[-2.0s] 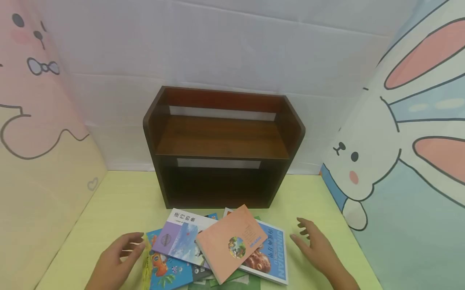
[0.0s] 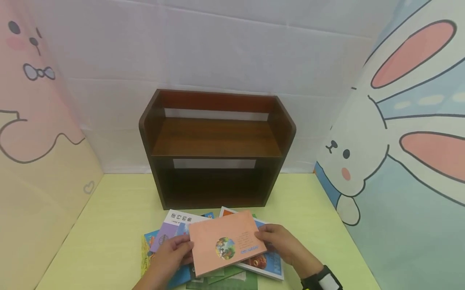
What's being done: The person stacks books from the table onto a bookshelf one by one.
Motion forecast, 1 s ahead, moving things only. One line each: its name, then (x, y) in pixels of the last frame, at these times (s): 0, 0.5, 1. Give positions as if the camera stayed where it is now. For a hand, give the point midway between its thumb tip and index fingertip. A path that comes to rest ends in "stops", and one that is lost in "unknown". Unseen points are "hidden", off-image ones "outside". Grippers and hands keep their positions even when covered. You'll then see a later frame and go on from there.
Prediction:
peach-colored book: (227, 242) (221, 228) (221, 213)
left hand: (194, 240) (184, 226) (182, 210)
right hand: (254, 234) (252, 225) (258, 208)

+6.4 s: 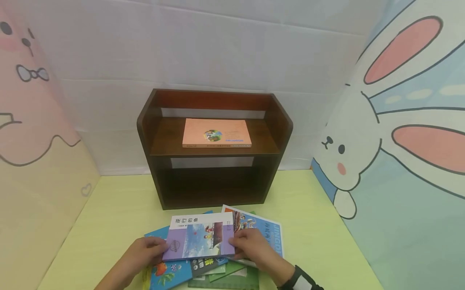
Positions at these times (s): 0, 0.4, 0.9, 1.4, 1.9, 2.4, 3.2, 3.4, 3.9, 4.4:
purple and white book: (200, 235) (204, 236) (208, 229) (213, 205) (214, 181) (215, 172) (215, 185) stops
left hand: (168, 247) (171, 247) (175, 237) (182, 211) (186, 187) (188, 178) (192, 191) (193, 192) (193, 192) (201, 205)
right hand: (228, 242) (233, 242) (239, 235) (241, 208) (240, 184) (240, 176) (239, 187) (238, 190) (239, 191) (258, 206)

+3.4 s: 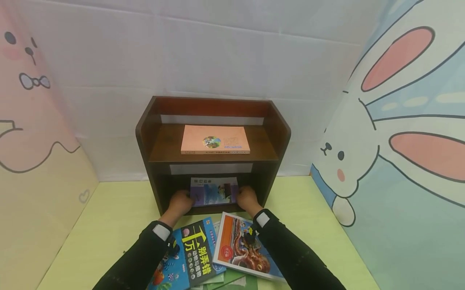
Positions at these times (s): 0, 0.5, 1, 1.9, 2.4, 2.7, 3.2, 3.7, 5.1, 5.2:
blue and orange octopus book: (248, 246) (248, 246) (248, 246) (255, 248) (256, 247) (255, 246) (242, 241) (216, 242) (212, 195) (213, 193)
left hand: (192, 198) (192, 198) (199, 211) (216, 241) (219, 241) (218, 241) (207, 239) (183, 241) (183, 197) (184, 194)
right hand: (237, 196) (237, 197) (257, 212) (282, 257) (281, 258) (282, 254) (276, 243) (258, 238) (245, 194) (245, 192)

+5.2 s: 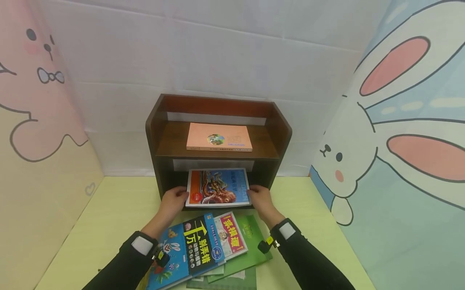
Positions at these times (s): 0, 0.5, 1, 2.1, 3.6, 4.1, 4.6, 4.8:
blue book with cartoon rabbit: (185, 250) (185, 250) (185, 250) (185, 250) (185, 250) (189, 248) (194, 246) (200, 246)
right hand: (246, 189) (245, 185) (243, 188) (242, 191) (227, 236) (220, 243) (226, 243) (232, 243)

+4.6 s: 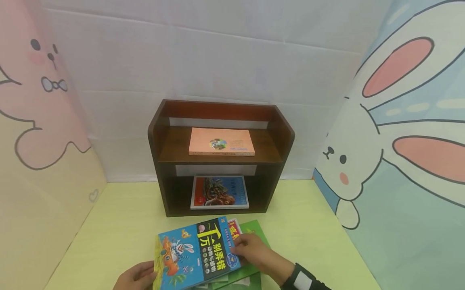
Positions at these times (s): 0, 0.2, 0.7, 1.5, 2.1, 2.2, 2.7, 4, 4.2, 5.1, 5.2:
blue book with cartoon rabbit: (198, 253) (203, 253) (220, 247) (220, 203) (222, 181) (222, 179) (220, 181) (219, 188) stops
left hand: (158, 270) (163, 265) (179, 253) (184, 207) (190, 181) (190, 180) (189, 182) (190, 191) (190, 192) (180, 217) (174, 224)
right hand: (230, 248) (236, 249) (255, 249) (253, 207) (251, 185) (250, 183) (249, 186) (246, 194) (246, 195) (251, 211) (252, 217)

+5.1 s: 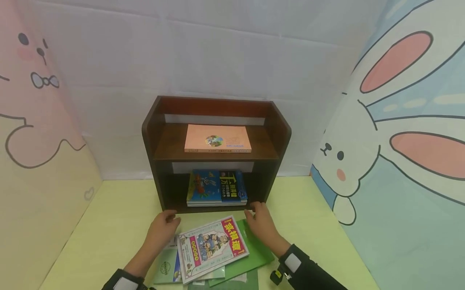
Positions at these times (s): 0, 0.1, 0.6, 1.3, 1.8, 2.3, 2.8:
white book with red and yellow title: (212, 247) (212, 247) (212, 247) (213, 248) (215, 246) (215, 233) hidden
left hand: (177, 215) (171, 222) (169, 253) (177, 253) (182, 251) (180, 235) unknown
right hand: (248, 208) (249, 214) (250, 233) (241, 239) (242, 241) (245, 234) unknown

